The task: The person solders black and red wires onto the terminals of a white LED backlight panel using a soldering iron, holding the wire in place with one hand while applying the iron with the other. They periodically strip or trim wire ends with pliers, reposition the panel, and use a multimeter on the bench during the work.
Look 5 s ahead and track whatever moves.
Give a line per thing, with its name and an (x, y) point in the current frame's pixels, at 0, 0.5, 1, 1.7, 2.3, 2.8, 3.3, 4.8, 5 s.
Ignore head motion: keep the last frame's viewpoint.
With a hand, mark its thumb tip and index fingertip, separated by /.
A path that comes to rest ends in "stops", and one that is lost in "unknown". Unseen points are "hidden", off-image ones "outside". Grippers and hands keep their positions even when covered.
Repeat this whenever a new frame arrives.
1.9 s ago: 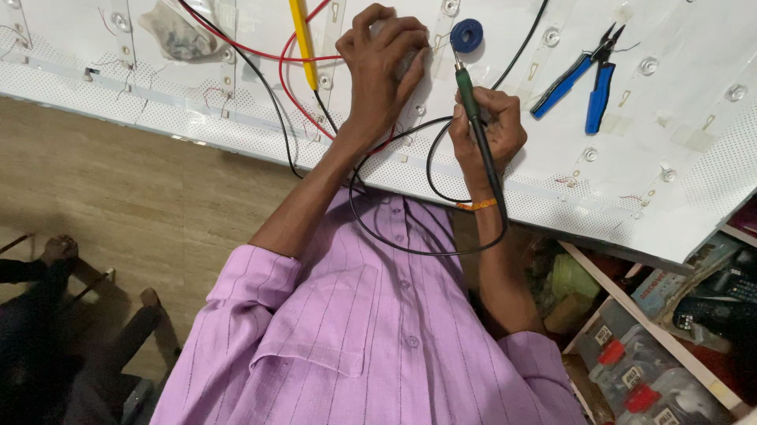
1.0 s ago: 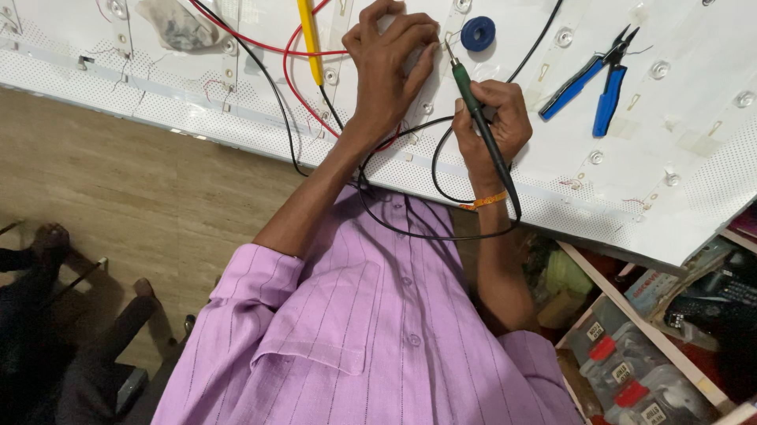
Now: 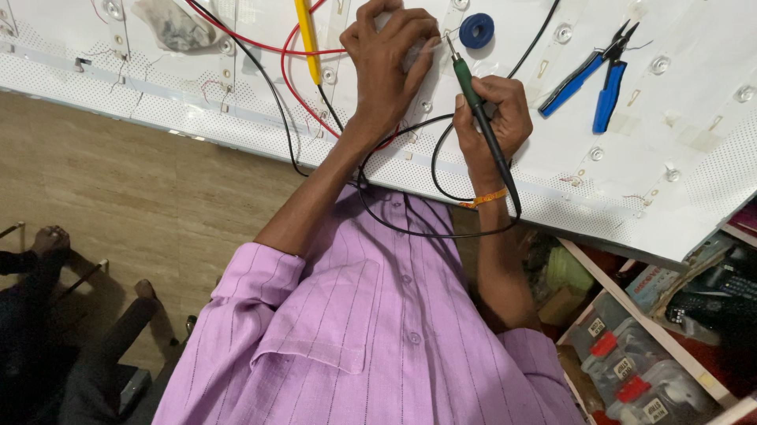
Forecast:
green and black soldering iron: (475, 105) (478, 106) (641, 275) (515, 215) (576, 213) (579, 198) (572, 190) (560, 192) (560, 191)
short thin red wire piece: (441, 38) (441, 36) (423, 85) (389, 131) (491, 177) (503, 159) stops
left hand: (441, 42)/(438, 24) (438, 41)/(436, 21) (416, 92)/(415, 83) (386, 134)/(383, 127) (486, 186)/(485, 177) (505, 175)/(503, 171) stops
right hand: (462, 93)/(474, 81) (465, 95)/(479, 82) (618, 280)/(641, 277) (473, 210)/(507, 208) (549, 206)/(557, 201) (565, 195)/(578, 177) (557, 185)/(564, 173) (544, 187)/(548, 175) (544, 187)/(548, 173)

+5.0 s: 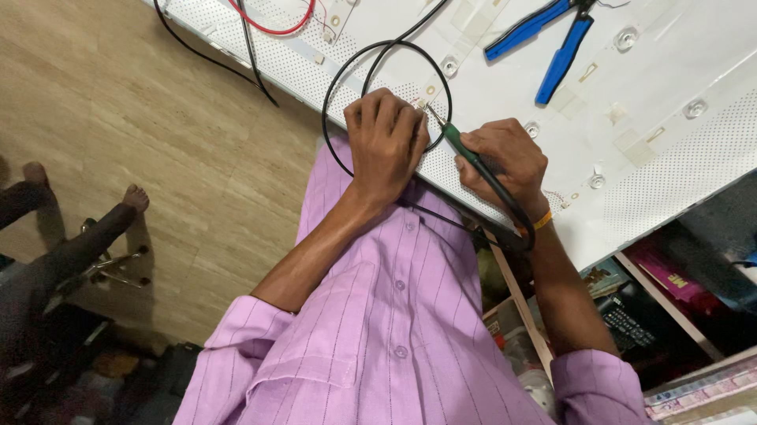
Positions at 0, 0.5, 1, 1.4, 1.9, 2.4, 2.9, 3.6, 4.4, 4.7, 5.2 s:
green and black soldering iron: (474, 161) (475, 158) (473, 154) (473, 154) (479, 152) (483, 150) (511, 176) (510, 265) (411, 269) (402, 279) (425, 303)
short thin dark wire piece: (615, 6) (615, 6) (615, 6) (615, 6) (615, 6) (615, 6) (615, 6) (615, 6) (615, 6) (601, 0) outside
short thin red wire piece: (419, 105) (419, 105) (418, 104) (418, 104) (420, 104) (421, 102) (422, 104) hidden hidden (394, 127) (394, 127)
left hand: (425, 119)/(417, 115) (425, 119)/(417, 115) (424, 119)/(417, 115) (425, 124)/(418, 115) (425, 126)/(418, 116) (426, 122)/(418, 114) (427, 125)/(420, 111) (491, 61)/(491, 32) (522, 55)/(527, 34) (578, 14)/(587, 2) outside
right hand: (460, 153)/(467, 135) (460, 150)/(469, 136) (458, 148)/(467, 136) (460, 149)/(468, 136) (464, 149)/(474, 135) (470, 150)/(483, 132) (498, 174)/(521, 158) (505, 260)/(530, 256) (407, 264)/(432, 268) (396, 273)/(421, 278) (419, 301)/(440, 298)

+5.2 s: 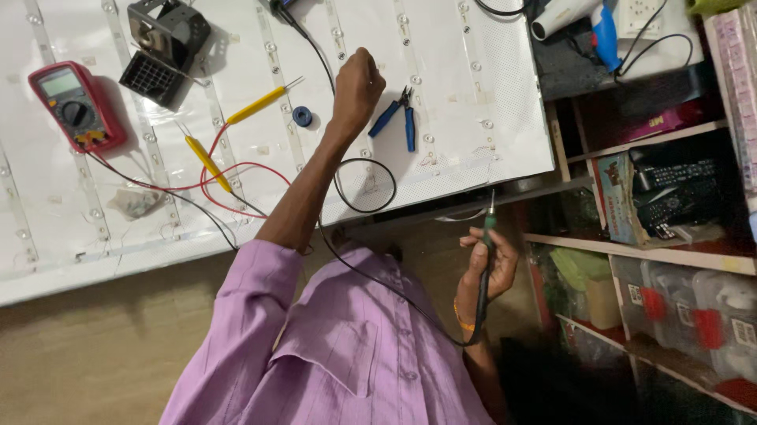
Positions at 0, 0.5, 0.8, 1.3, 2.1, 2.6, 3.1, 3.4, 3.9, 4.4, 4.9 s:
green and black soldering iron: (487, 243) (467, 221) (449, 229) (443, 243) (433, 265) (436, 267) (458, 264) (450, 266) (466, 258) (477, 248) (442, 249)
short thin dark wire piece: (380, 73) (394, 233) (422, 261) (420, 276) (407, 311) (405, 291) (431, 288) (420, 295) (358, 302) (349, 269) (368, 275)
left hand: (376, 69)/(372, 66) (383, 219)/(387, 216) (400, 238)/(402, 232) (412, 261)/(411, 256) (398, 296)/(397, 304) (398, 272)/(399, 284) (426, 275)/(426, 266) (416, 283)/(417, 287) (357, 284)/(363, 292) (343, 254)/(350, 258) (362, 259)/(368, 265)
right hand: (481, 245)/(491, 232) (439, 225)/(454, 220) (419, 241)/(435, 232) (420, 253)/(433, 249) (416, 276)/(430, 269) (428, 264)/(436, 266) (435, 260)/(452, 268) (427, 273)/(447, 271) (445, 267)/(460, 259) (459, 253)/(475, 248) (415, 263)/(435, 255)

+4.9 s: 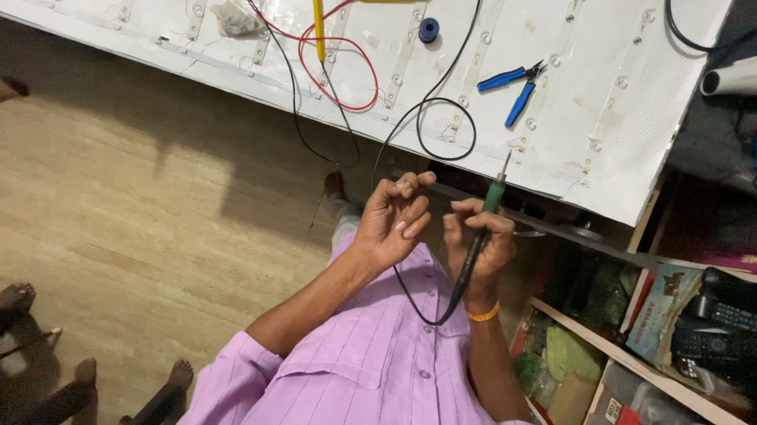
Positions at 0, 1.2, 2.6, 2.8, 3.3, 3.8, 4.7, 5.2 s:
green and black soldering iron: (486, 218) (462, 177) (492, 235) (485, 246) (457, 223) (364, 131) outside outside
short thin dark wire piece: (413, 181) (426, 167) (455, 218) (457, 230) (427, 219) (336, 168) (215, 93) (240, 92)
left hand: (401, 185)/(403, 194) (410, 179)/(412, 172) (435, 236)/(434, 212) (446, 234)/(449, 220) (419, 224)/(420, 217) (330, 167)/(334, 172) (209, 91)/(215, 94) (233, 88)/(240, 94)
right hand: (450, 217)/(475, 219) (441, 169)/(461, 162) (460, 224)/(480, 230) (457, 235)/(476, 242) (433, 220)/(451, 222) (372, 142)/(375, 124) outside outside

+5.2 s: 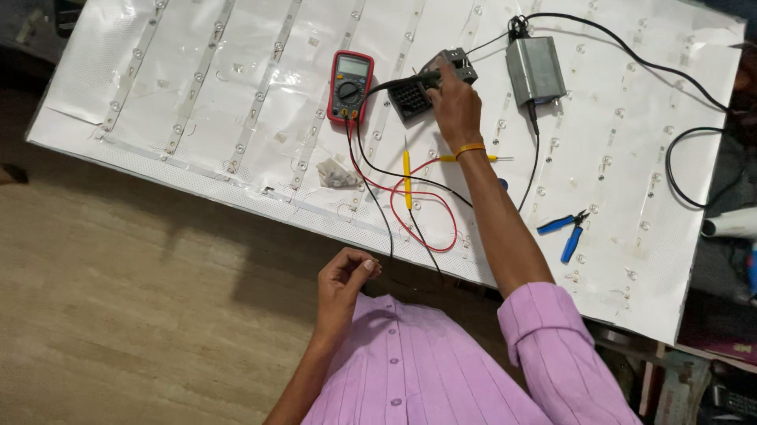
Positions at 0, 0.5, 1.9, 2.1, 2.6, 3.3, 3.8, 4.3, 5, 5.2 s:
green and black soldering iron: (423, 77) (429, 91) (429, 91) (429, 91) (429, 91) (429, 91) (429, 91) (429, 91) (429, 91) hidden
blue-handled cutting pliers: (569, 231) (564, 227) (541, 382) (537, 386) (538, 392) (538, 368) (486, 328) (500, 349) (497, 369) (523, 380)
short thin dark wire piece: (374, 263) (435, 284) (536, 372) (535, 378) (534, 383) (526, 369) (474, 344) (474, 355) (488, 367) (450, 366)
left hand: (369, 261)/(372, 264) (433, 284)/(435, 282) (527, 377)/(531, 368) (529, 380)/(530, 374) (529, 388)/(529, 383) (520, 373)/(522, 369) (466, 339)/(469, 350) (472, 357)/(482, 358) (485, 367)/(484, 382) (453, 366)/(455, 386)
right hand: (427, 87)/(442, 54) (550, 216)/(589, 216) (535, 389)/(543, 369) (530, 392)/(540, 371) (527, 398)/(539, 381) (525, 373)/(532, 358) (470, 336)/(482, 323) (484, 358)/(495, 341) (485, 385)/(487, 374) (510, 386)/(518, 373)

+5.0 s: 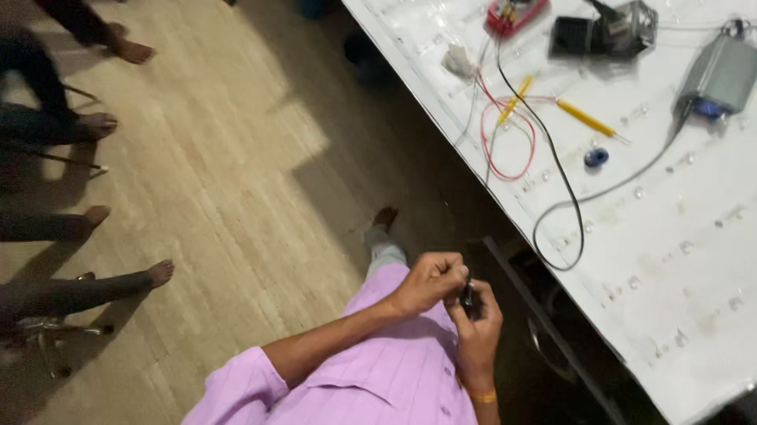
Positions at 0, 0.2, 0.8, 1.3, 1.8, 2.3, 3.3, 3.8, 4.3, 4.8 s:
blue-handled cutting pliers: (470, 300) (488, 323) (502, 306) (508, 314) (505, 325) (495, 337) (487, 324) (486, 325) (502, 323) (483, 324)
short thin dark wire piece: (466, 275) (434, 253) (474, 283) (458, 249) (486, 275) (483, 282) (489, 300) (489, 301) (477, 307) (487, 299)
left hand: (464, 271)/(453, 286) (437, 254)/(426, 272) (468, 273)/(456, 290) (449, 244)/(453, 255) (477, 273)/(483, 277) (479, 282)/(479, 281) (481, 303)/(490, 301) (481, 301)/(490, 301) (474, 299)/(476, 304) (480, 308)/(485, 296)
right hand: (451, 297)/(459, 290) (473, 311)/(489, 306) (478, 293)/(491, 294) (486, 294)/(497, 306) (482, 305)/(497, 316) (491, 332)/(499, 303) (472, 308)/(491, 303) (472, 306)/(487, 307) (483, 301)/(495, 301) (468, 308)/(483, 306)

